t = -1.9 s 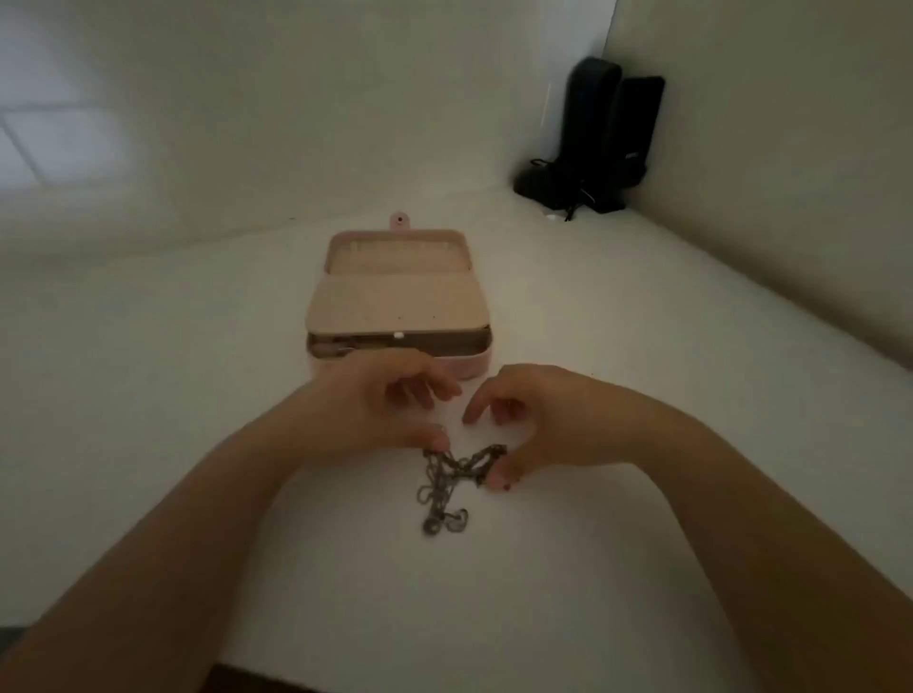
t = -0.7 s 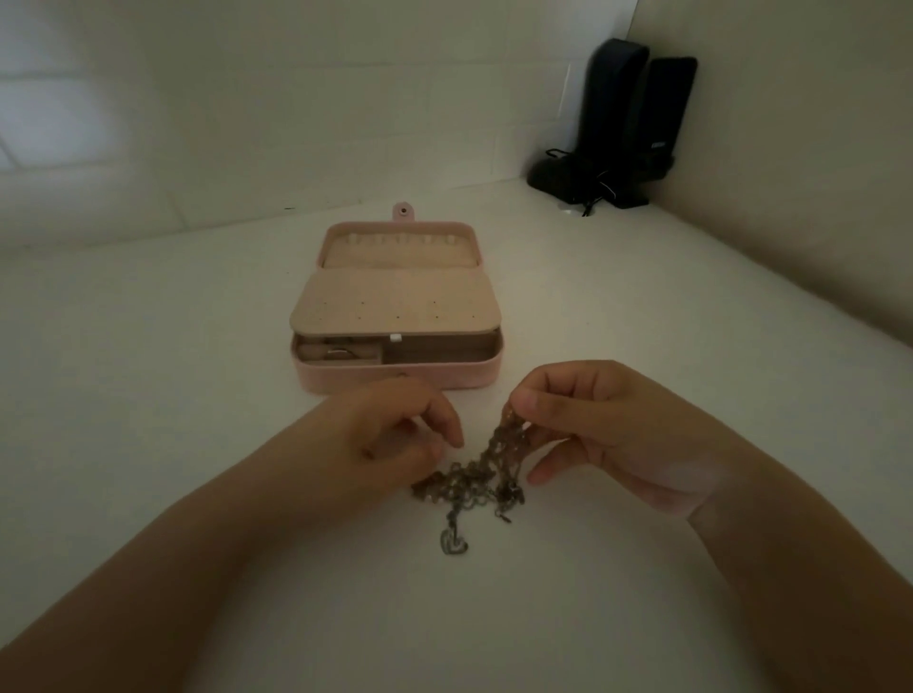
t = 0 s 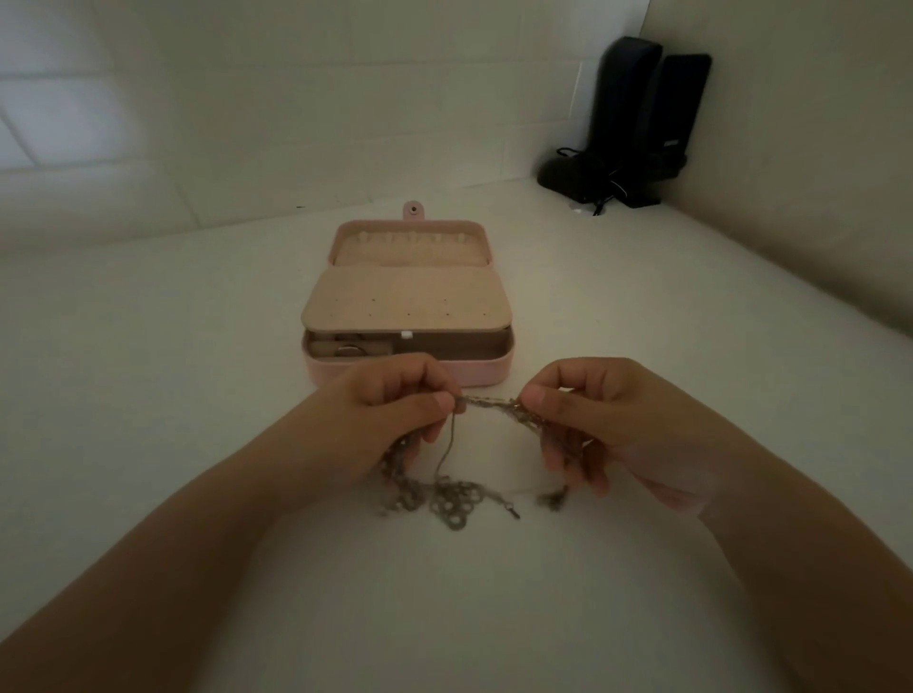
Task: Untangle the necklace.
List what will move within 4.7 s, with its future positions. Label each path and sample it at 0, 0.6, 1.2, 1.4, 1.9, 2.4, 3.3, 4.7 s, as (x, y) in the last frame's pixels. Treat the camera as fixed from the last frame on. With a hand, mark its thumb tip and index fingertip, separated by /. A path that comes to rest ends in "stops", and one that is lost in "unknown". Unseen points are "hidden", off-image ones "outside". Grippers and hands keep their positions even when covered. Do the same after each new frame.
tangled bunch of necklaces: (454, 479) (441, 474) (440, 511) (449, 471) (468, 466) (467, 465) (449, 463) (432, 450)
left hand: (452, 397)/(460, 416) (425, 430)/(433, 435) (452, 436)/(467, 427) (405, 417)/(446, 431) (441, 425)/(458, 421) (439, 434)/(446, 400) (448, 434)/(467, 427) (409, 347)/(418, 370)
right hand: (514, 396)/(521, 422) (543, 424)/(531, 425) (446, 586)/(428, 531) (484, 460)/(485, 471) (561, 348)/(547, 357) (588, 315)/(580, 323) (557, 341)/(543, 360) (484, 454)/(469, 453)

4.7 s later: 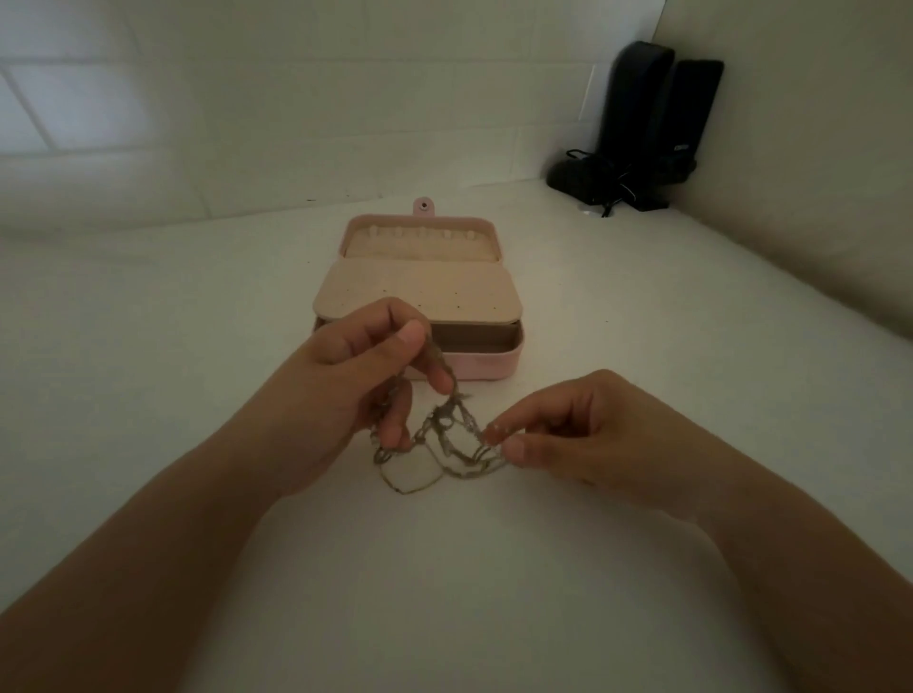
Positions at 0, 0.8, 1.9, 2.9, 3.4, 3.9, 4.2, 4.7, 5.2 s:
tangled bunch of necklaces: (442, 439) (496, 445) (435, 442) (442, 429) (455, 433) (449, 435) (445, 428) (442, 426) (434, 440)
left hand: (422, 335)/(430, 358) (502, 444)/(495, 425) (420, 359)/(436, 373) (452, 375)/(462, 368) (454, 412)/(468, 408) (445, 361)/(453, 375) (437, 351)/(437, 380) (446, 343)/(449, 364) (458, 388)/(479, 368)
right hand: (494, 444)/(478, 443) (559, 370)/(535, 395) (594, 331)/(619, 358) (536, 379)/(527, 385) (534, 351)/(533, 368) (543, 340)/(545, 366) (532, 358)/(547, 390) (505, 414)/(526, 416) (506, 414)/(512, 414)

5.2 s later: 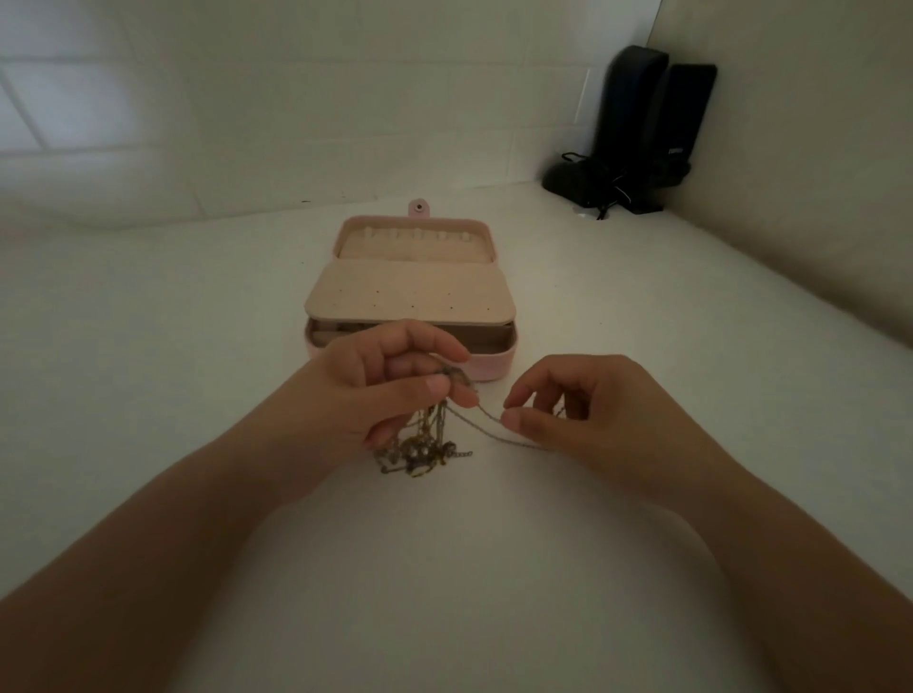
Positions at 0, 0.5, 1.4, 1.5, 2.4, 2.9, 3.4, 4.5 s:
tangled bunch of necklaces: (425, 440) (445, 437) (431, 448) (427, 449) (450, 432) (433, 450) (410, 430) (447, 437)
left hand: (449, 388)/(470, 368) (461, 395)/(495, 377) (456, 394)/(462, 386) (460, 404)/(460, 389) (461, 401)/(458, 408) (426, 374)/(427, 393) (457, 361)/(438, 374) (478, 415)/(487, 394)
right hand: (498, 415)/(504, 414) (468, 441)/(450, 372) (575, 333)/(576, 357) (585, 318)/(599, 347) (603, 308)/(608, 334) (511, 368)/(547, 406) (502, 406)/(523, 425) (494, 409)/(500, 435)

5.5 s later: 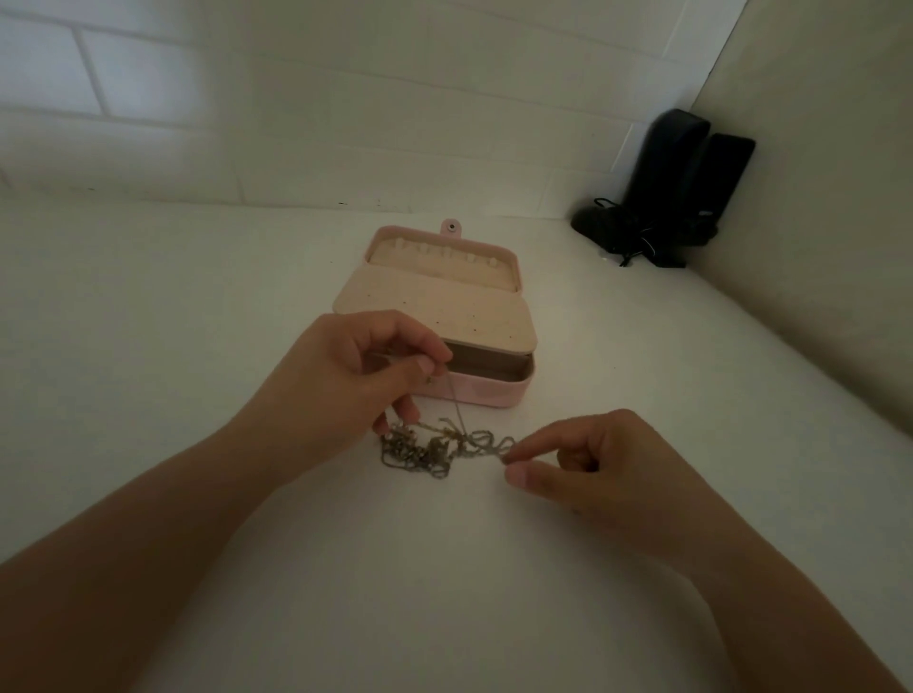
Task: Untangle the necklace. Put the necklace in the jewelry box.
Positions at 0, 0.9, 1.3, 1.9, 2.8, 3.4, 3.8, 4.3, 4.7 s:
tangled bunch of necklaces: (425, 451) (453, 456) (441, 457) (426, 466) (426, 484) (440, 529) (423, 506) stops
thin silver chain necklace with pendant: hidden (545, 424) (542, 420) (556, 427) (550, 432) (546, 428) (512, 441) (491, 441) (497, 421)
left hand: (430, 360)/(452, 363) (490, 424)/(500, 431) (478, 405)/(465, 420) (488, 415)/(475, 418) (478, 426)/(504, 438) (501, 473)/(518, 472) (472, 419)/(493, 419) (385, 379)/(383, 396) (380, 388)/(361, 388)
right hand: (497, 464)/(497, 467) (540, 412)/(520, 423) (548, 416)/(529, 431) (546, 400)/(546, 417) (577, 381)/(546, 409) (555, 398)/(518, 417) (525, 411)/(496, 422) (593, 421)/(573, 405) (632, 401)/(593, 397)

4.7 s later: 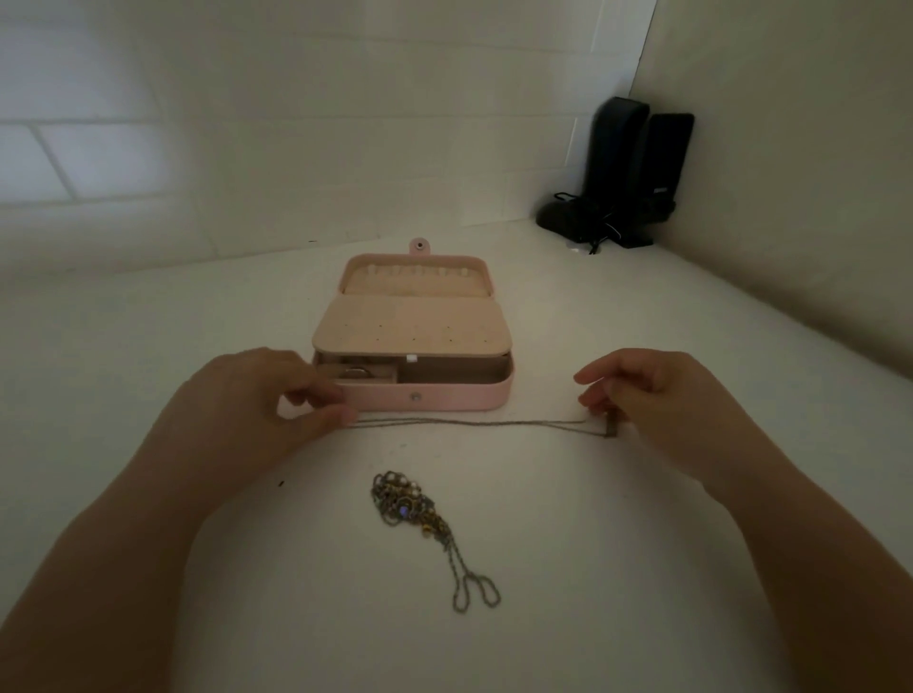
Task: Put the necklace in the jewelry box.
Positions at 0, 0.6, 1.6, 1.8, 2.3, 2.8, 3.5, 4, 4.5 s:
tangled bunch of necklaces: (417, 514) (439, 528) (476, 546) (479, 563) (469, 564) (470, 539) (469, 540) (469, 545) (478, 560)
thin silver chain necklace with pendant: (478, 423) (469, 442) stops
left hand: (365, 410)/(349, 414) (454, 491)/(447, 489) (488, 484)/(498, 502) (481, 483)/(483, 504) (484, 506)/(493, 513) (475, 464)/(457, 481) (482, 438)/(443, 496) (409, 397)/(428, 430) (482, 487)/(475, 518)
right hand: (612, 382)/(572, 385) (476, 474)/(469, 461) (516, 514)/(493, 521) (530, 531)/(517, 529) (544, 453)/(527, 474) (545, 432)/(545, 459) (600, 398)/(584, 422) (558, 451)/(519, 439) (549, 451)/(528, 429)

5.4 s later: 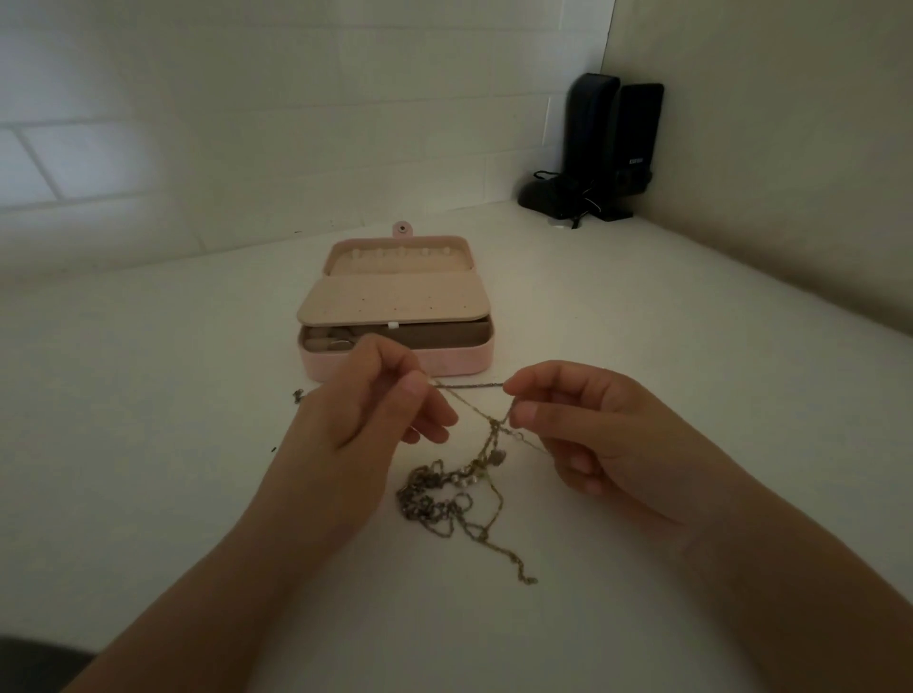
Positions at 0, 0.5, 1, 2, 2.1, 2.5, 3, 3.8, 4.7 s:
tangled bunch of necklaces: (454, 493) (468, 492) (463, 481) (452, 486) (454, 482) (465, 478) (466, 462) (471, 460) (425, 487)
left hand: (420, 377)/(436, 391) (467, 421)/(497, 428) (456, 414)/(467, 426) (449, 422)/(453, 412) (449, 431)/(454, 408) (468, 465)/(461, 417) (485, 444)/(468, 369) (428, 417)/(447, 399) (455, 405)/(480, 403)
right hand: (506, 419)/(495, 403) (518, 408)/(504, 390) (530, 396)/(522, 379) (469, 441)/(501, 435) (471, 423)/(494, 441) (481, 423)/(467, 424) (540, 402)/(523, 429) (554, 348)/(549, 391) (566, 383)/(586, 416)

